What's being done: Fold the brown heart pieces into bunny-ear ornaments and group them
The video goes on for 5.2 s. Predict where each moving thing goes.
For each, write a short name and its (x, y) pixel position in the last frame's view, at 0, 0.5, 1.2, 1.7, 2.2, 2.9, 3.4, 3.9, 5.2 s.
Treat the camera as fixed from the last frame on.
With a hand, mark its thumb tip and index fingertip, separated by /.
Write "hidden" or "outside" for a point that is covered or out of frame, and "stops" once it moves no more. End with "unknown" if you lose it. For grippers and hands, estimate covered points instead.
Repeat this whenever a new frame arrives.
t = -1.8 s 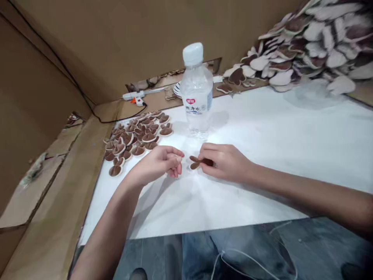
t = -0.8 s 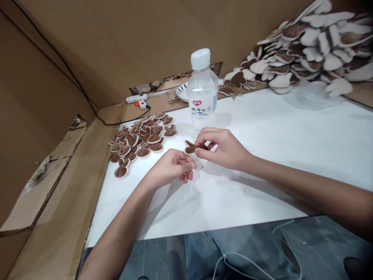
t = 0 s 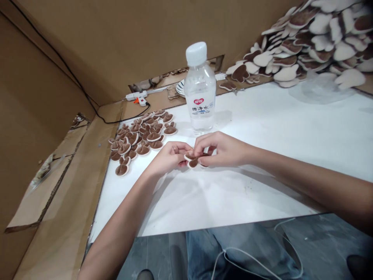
brown and white felt bunny piece: (196, 159) (200, 165) (203, 152) (203, 151) (201, 162) (205, 155) (202, 144) (202, 143) (208, 140)
left hand: (193, 157)/(196, 157) (197, 160)/(198, 163) (197, 162)/(200, 167) (196, 155)/(196, 158) (196, 156)/(198, 158) (197, 153)/(195, 156) (195, 147)/(194, 155) (197, 143)/(196, 150) (196, 144)/(198, 144)
right hand: (203, 160)/(198, 162) (208, 164)/(207, 169) (203, 153)/(200, 154) (203, 152)/(202, 155) (204, 164)/(199, 165) (202, 153)/(199, 156) (201, 144)/(200, 147) (201, 144)/(200, 144) (206, 137)/(205, 138)

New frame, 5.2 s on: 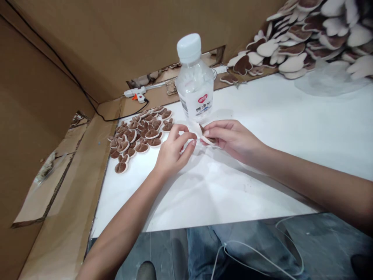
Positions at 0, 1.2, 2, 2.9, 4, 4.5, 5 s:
brown and white felt bunny piece: (206, 136) (213, 154) (202, 146) (210, 140) (217, 135) (219, 146) (209, 150)
left hand: (195, 141)/(197, 140) (197, 154)/(207, 158) (200, 150)/(195, 148) (200, 148)/(200, 150) (201, 139)/(203, 140) (207, 151)/(203, 124) (203, 148)/(201, 142)
right hand: (204, 134)/(203, 135) (209, 154)/(206, 157) (202, 145)/(200, 146) (206, 145)/(209, 150) (214, 131)/(208, 137) (224, 147)/(204, 129) (212, 148)/(210, 149)

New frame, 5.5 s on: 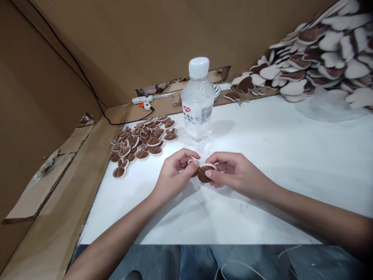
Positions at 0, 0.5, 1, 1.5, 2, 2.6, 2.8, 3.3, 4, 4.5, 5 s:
left hand: (199, 161)/(200, 160) (196, 160)/(197, 151) (206, 171)/(201, 152) (200, 164)/(197, 157) (203, 162)/(204, 167) (213, 172)/(208, 172) (213, 174)/(207, 174) (199, 159)/(198, 171) (207, 168)/(200, 173) (210, 174)/(199, 156) (209, 180)/(206, 162)
right hand: (205, 173)/(206, 172) (209, 169)/(208, 175) (209, 166)/(211, 173) (208, 164)/(211, 171) (209, 161)/(209, 168) (208, 166)/(208, 170) (207, 167)/(210, 170) (206, 173)/(209, 172) (205, 176)/(211, 176) (212, 168)/(211, 166) (213, 170)/(210, 174)

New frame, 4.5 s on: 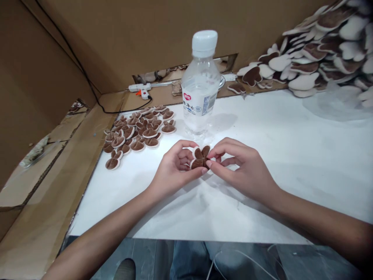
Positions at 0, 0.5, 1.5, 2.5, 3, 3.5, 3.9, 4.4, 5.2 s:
left hand: (208, 170)/(198, 150) (207, 176)/(205, 157) (207, 169)/(205, 158) (203, 166)/(193, 146) (204, 160)/(201, 160) (202, 159)/(199, 159) (200, 158)/(199, 159) (200, 162)/(199, 166) (202, 165)/(198, 172)
right hand: (211, 163)/(210, 162) (211, 166)/(209, 170) (208, 163)/(211, 166) (209, 161)/(205, 152) (205, 165)/(202, 159) (206, 163)/(205, 166) (206, 160)/(205, 159) (208, 160)/(206, 165) (207, 164)/(209, 167)

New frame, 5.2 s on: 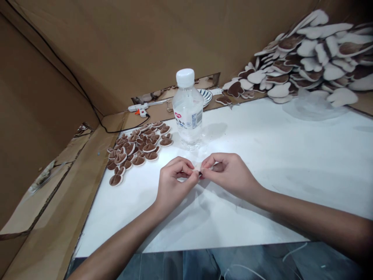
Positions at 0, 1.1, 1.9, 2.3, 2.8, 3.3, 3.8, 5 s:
left hand: (198, 173)/(195, 180) (200, 174)/(196, 161) (196, 169)/(194, 163) (195, 169)/(193, 162) (194, 168)/(193, 163) (192, 164)/(191, 157) (195, 169)/(189, 155) (196, 169)/(191, 156)
right hand: (202, 172)/(204, 174) (201, 174)/(206, 175) (201, 171)/(209, 176) (201, 167)/(204, 174) (200, 172)/(203, 175) (202, 166)/(204, 172) (201, 169)/(202, 166) (200, 171)/(207, 175)

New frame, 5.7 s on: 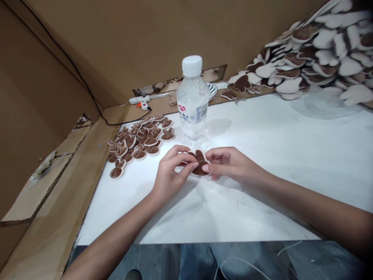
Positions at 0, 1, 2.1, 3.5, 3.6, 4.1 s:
brown and white felt bunny piece: (199, 163) (210, 161) (206, 160) (206, 171) stops
left hand: (197, 164)/(199, 164) (117, 111)/(121, 116) (83, 112)/(84, 124) (193, 142)/(185, 130) (195, 144)/(188, 132) (198, 149)/(190, 134)
right hand: (204, 168)/(203, 168) (213, 157)/(210, 161) (208, 157)/(205, 160) (209, 150)/(207, 141) (210, 146)/(211, 140) (211, 145)/(212, 140)

